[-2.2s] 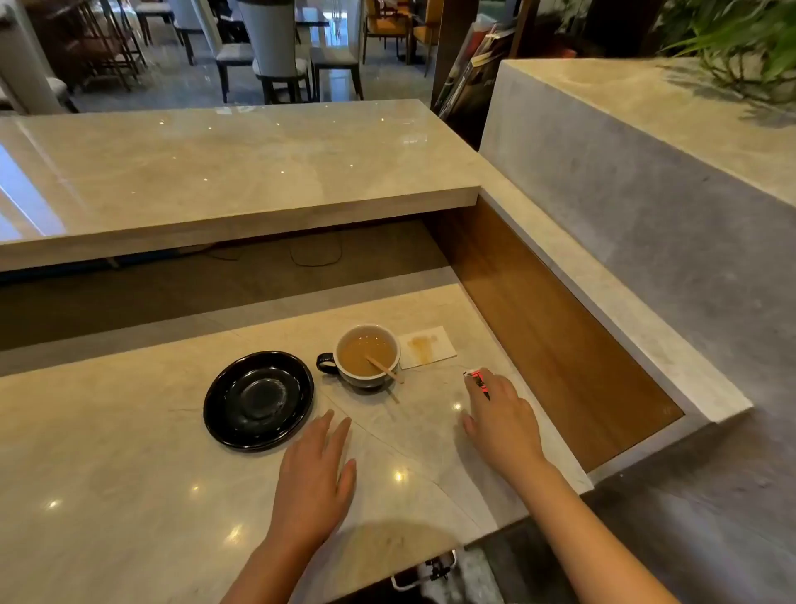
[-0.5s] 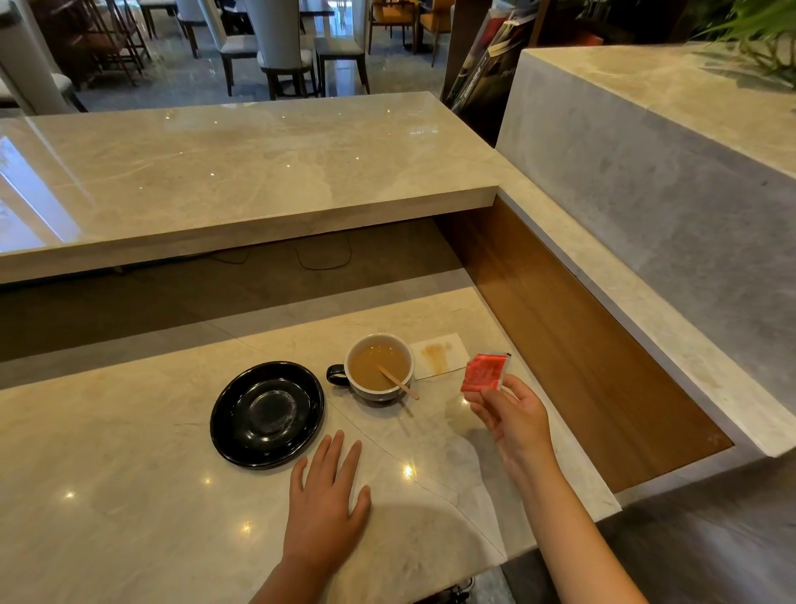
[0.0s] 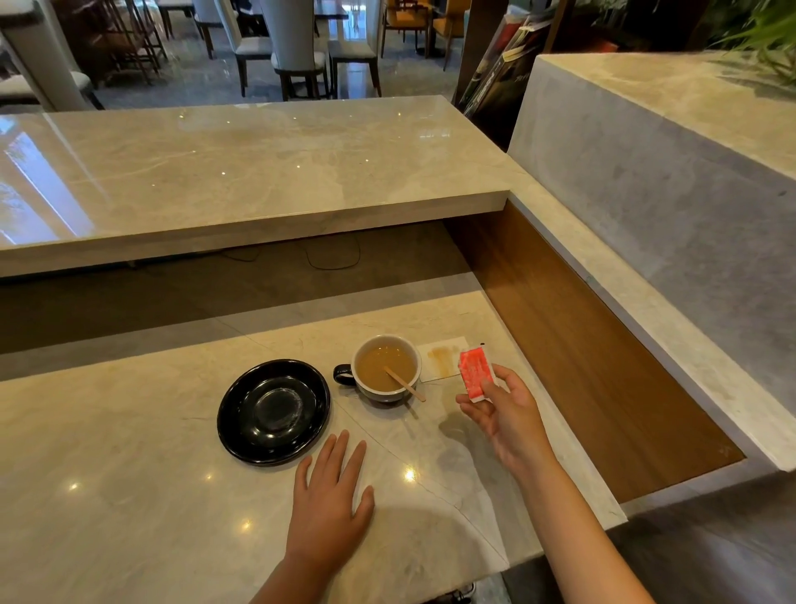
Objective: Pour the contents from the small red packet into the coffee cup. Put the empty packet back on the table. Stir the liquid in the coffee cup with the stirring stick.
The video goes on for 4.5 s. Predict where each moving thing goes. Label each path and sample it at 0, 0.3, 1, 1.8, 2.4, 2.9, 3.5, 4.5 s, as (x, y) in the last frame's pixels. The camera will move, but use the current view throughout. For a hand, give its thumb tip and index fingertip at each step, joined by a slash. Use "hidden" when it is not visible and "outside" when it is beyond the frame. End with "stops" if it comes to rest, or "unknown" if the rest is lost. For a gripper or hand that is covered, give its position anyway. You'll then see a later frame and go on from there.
small red packet: (475, 372) (447, 336) (393, 335) (456, 335) (526, 388) (506, 401) hidden (498, 404)
wooden stirring stick: (403, 382) (403, 382) (403, 382) (403, 382) (403, 382) (403, 382) (403, 382) (397, 347)
right hand: (481, 378)/(479, 364) (452, 347)/(459, 322) (406, 335)/(406, 321) (452, 354)/(449, 348) (529, 397)/(534, 397) (508, 421)/(510, 410) (470, 402)/(473, 385) (416, 339)/(410, 338)

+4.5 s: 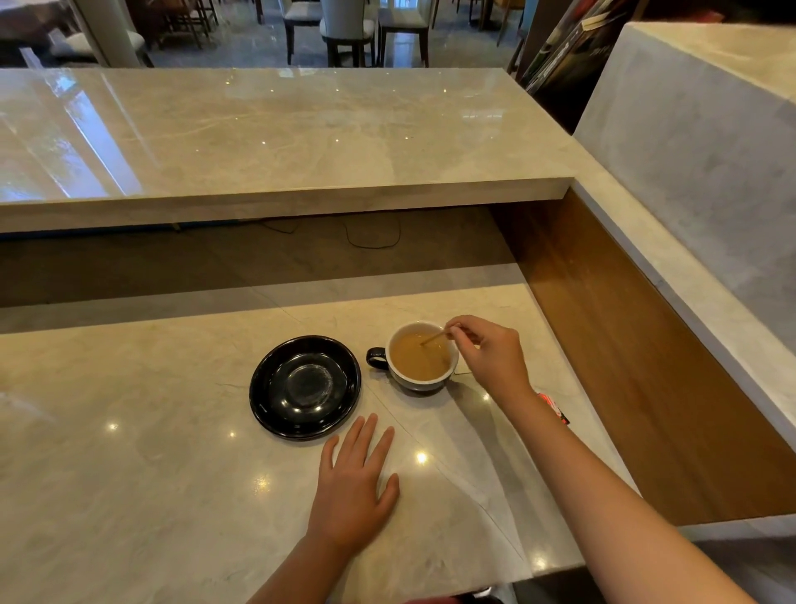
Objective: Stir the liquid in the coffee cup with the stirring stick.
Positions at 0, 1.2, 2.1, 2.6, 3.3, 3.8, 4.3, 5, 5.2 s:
wooden stirring stick: (435, 336) (452, 365) (448, 361) (427, 343) (440, 364) (442, 339) (450, 367) (498, 359) (518, 355)
right hand: (457, 330)/(450, 328) (474, 355)/(465, 358) (473, 350)/(461, 352) (452, 337)/(441, 334) (465, 353)/(455, 358) (470, 335)/(458, 336) (471, 356)/(459, 361) (547, 348)/(534, 349) (561, 344)/(550, 344)

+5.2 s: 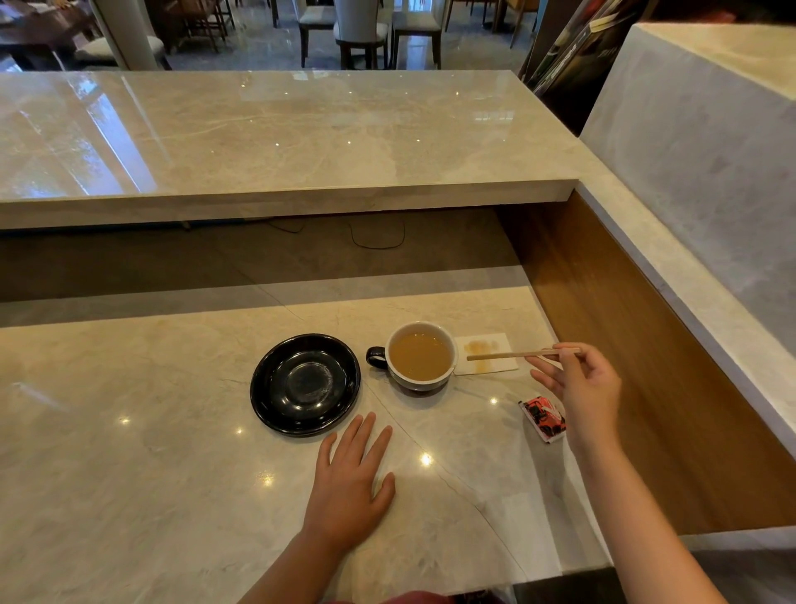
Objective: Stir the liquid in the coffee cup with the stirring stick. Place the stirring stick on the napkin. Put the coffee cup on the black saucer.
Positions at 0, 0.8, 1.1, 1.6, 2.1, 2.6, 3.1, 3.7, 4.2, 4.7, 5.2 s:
wooden stirring stick: (510, 355) (482, 366) (483, 374) (470, 398) stops
black and white coffee cup: (420, 356) (420, 356) (420, 356) (420, 356) (420, 356) (416, 357) (383, 353) (296, 367) stops
right hand: (561, 347)/(549, 346) (487, 402)/(482, 388) (489, 424)/(481, 409) (484, 421)/(478, 405) (401, 388)/(400, 314) (409, 391)/(395, 323) (371, 389)/(359, 318) (288, 405)/(275, 335) stops

